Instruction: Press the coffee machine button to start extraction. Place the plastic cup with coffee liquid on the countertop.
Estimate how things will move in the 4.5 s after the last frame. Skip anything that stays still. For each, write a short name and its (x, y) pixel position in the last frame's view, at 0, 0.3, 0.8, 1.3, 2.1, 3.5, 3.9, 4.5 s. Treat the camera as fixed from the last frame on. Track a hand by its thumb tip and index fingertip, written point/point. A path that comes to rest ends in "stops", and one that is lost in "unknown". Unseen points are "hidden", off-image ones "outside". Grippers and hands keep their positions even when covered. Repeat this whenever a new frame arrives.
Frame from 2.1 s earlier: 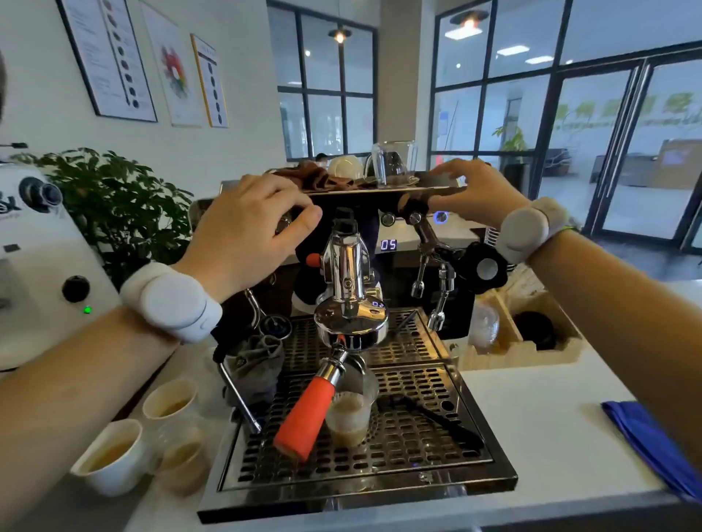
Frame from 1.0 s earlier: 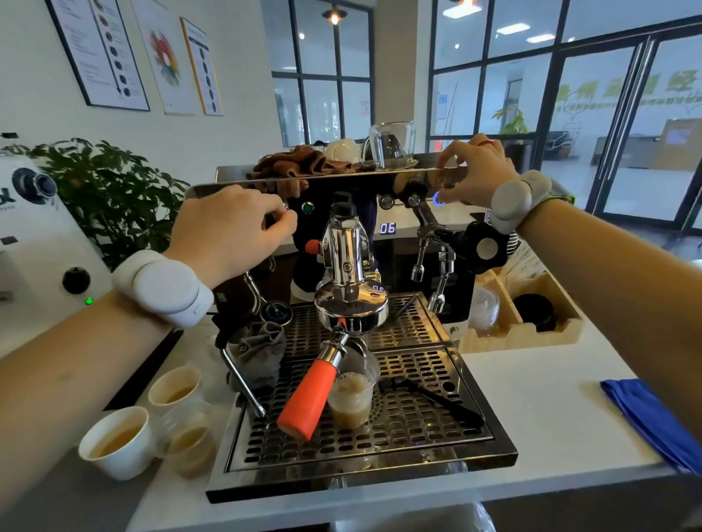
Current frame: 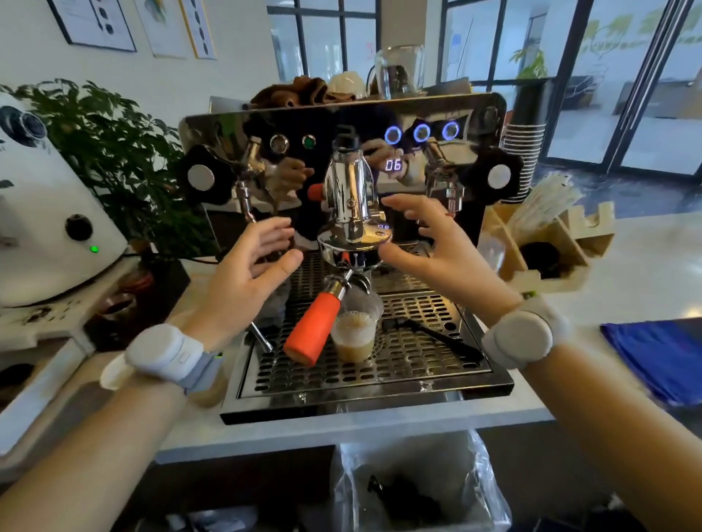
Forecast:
clear plastic cup of coffee: (355, 327) (355, 327) (353, 322) (359, 320) (464, 333) (678, 253) (656, 245) (648, 246)
left hand: (300, 253)/(293, 218) (308, 312)/(295, 271) (350, 352)/(341, 307) (360, 341)/(352, 300) (470, 367)/(459, 318) (695, 269)/(652, 243) (666, 264)/(630, 239) (648, 270)/(615, 248)
right hand: (379, 246)/(381, 202) (389, 303)/(395, 259) (355, 347)/(359, 294) (358, 343)/(363, 293) (470, 366)/(482, 316) (678, 270)/(681, 241) (655, 265)/(651, 238) (645, 266)/(632, 245)

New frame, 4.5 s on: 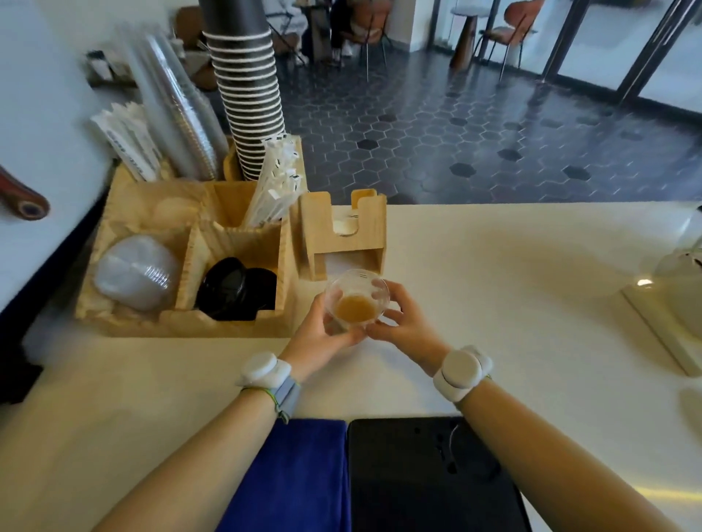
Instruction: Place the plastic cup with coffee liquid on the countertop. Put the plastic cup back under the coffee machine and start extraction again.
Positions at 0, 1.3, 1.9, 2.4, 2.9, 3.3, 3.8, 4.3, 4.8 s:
left hand: (367, 331)/(344, 286) outside unknown
right hand: (361, 326)/(372, 283) outside unknown

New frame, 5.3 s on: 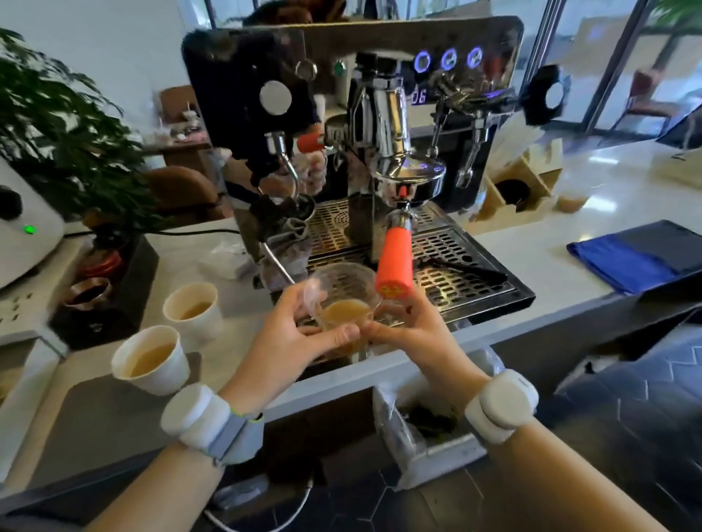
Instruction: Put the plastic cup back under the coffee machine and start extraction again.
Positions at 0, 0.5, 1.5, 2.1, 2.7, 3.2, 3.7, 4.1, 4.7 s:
clear plastic cup of coffee: (344, 307) (409, 274) (404, 268) stops
left hand: (357, 332)/(330, 279) (428, 292)/(394, 258) (419, 284)/(418, 246) (411, 133)/(430, 114) (384, 22)/(396, 24) (372, 37)/(373, 48) (364, 35)/(368, 50) (367, 44)/(363, 60) (376, 53)/(366, 68)
right hand: (361, 328)/(371, 285) (422, 286)/(426, 254) (411, 273)/(422, 249) (480, 130)/(482, 104) outside (479, 57)/(482, 13) (474, 58)/(483, 13) (482, 36)/(483, 10) (477, 40)/(484, 10)

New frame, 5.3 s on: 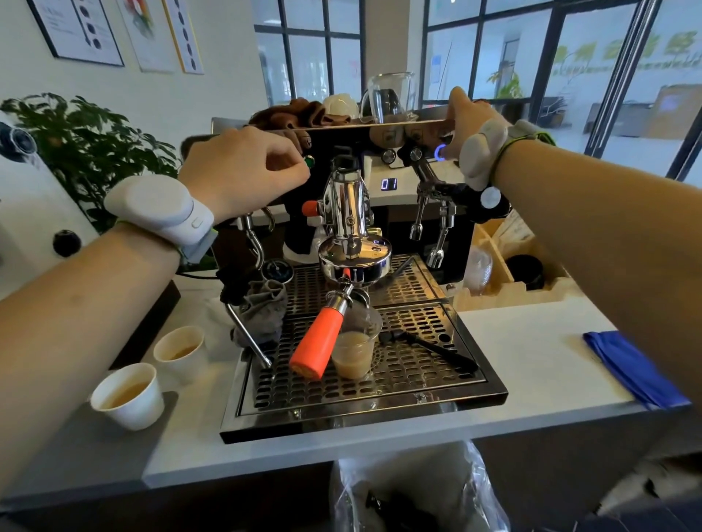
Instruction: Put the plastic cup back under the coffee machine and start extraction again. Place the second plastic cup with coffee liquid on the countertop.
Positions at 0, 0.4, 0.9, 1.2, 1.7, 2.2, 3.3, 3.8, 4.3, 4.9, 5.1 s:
left hand: (309, 161)/(307, 170) (310, 162)/(307, 170) (307, 159)/(306, 168) (309, 161)/(308, 170) (307, 161)/(305, 170) (308, 160)/(306, 168) (310, 228)/(320, 214) (304, 316)/(305, 291) (346, 366)/(331, 320) (356, 360)/(346, 322) (355, 365)/(344, 324)
right hand: (445, 140)/(452, 113) (445, 138)/(451, 113) (447, 138)/(450, 114) (448, 140)/(454, 115) (448, 139)/(453, 114) (447, 134)/(454, 110) (373, 174)/(383, 141) (400, 290)/(409, 263) (356, 362)/(370, 311) (350, 361)/(361, 314) (349, 363)/(363, 313)

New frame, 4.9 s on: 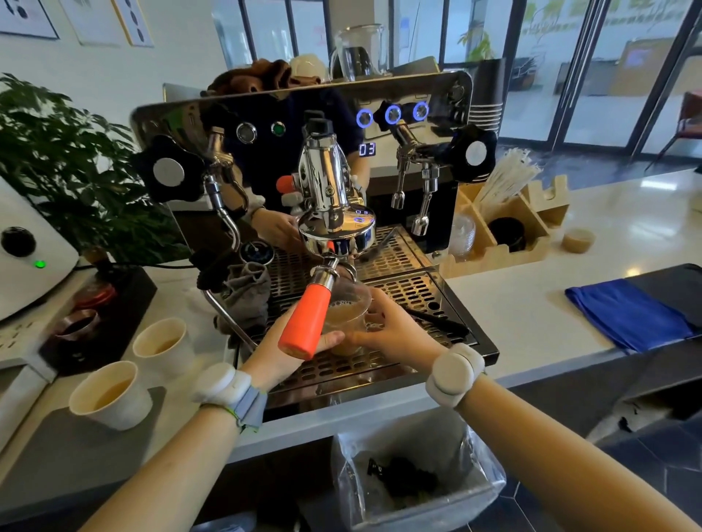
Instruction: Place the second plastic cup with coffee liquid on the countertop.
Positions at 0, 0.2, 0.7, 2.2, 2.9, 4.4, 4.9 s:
clear plastic cup of coffee: (347, 316) (346, 318) (377, 344) outside (670, 215) (632, 218) (635, 219)
left hand: (347, 335)/(334, 298) (347, 339)/(331, 300) (380, 377)/(366, 327) outside/(687, 232) (681, 225)/(637, 210) (646, 227)/(608, 222) (646, 239)/(607, 235)
right hand: (341, 336)/(348, 288) (340, 339)/(350, 287) (378, 371)/(389, 314) (692, 266)/outside (671, 230)/(680, 206) (642, 229)/(625, 211) (652, 227)/(646, 212)

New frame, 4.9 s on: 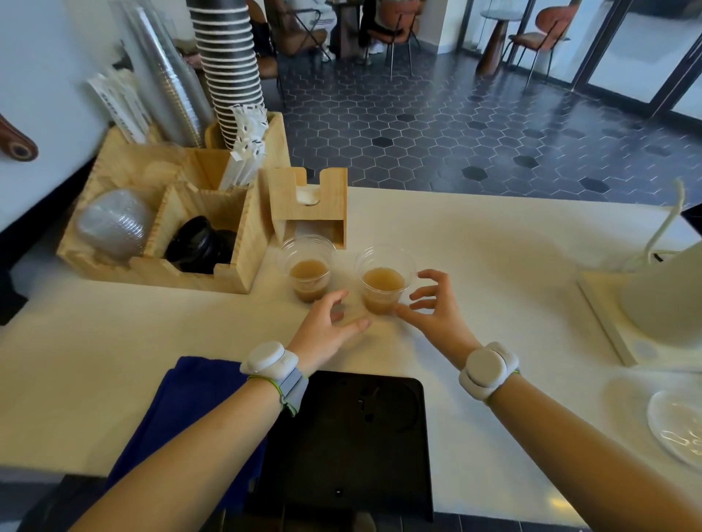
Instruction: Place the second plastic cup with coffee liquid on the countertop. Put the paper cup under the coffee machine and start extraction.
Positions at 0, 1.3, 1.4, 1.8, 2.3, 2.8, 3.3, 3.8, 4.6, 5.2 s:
left hand: (370, 319)/(348, 289) outside outside outside outside outside outside outside outside outside
right hand: (392, 303)/(418, 273) outside outside outside outside outside outside outside outside outside

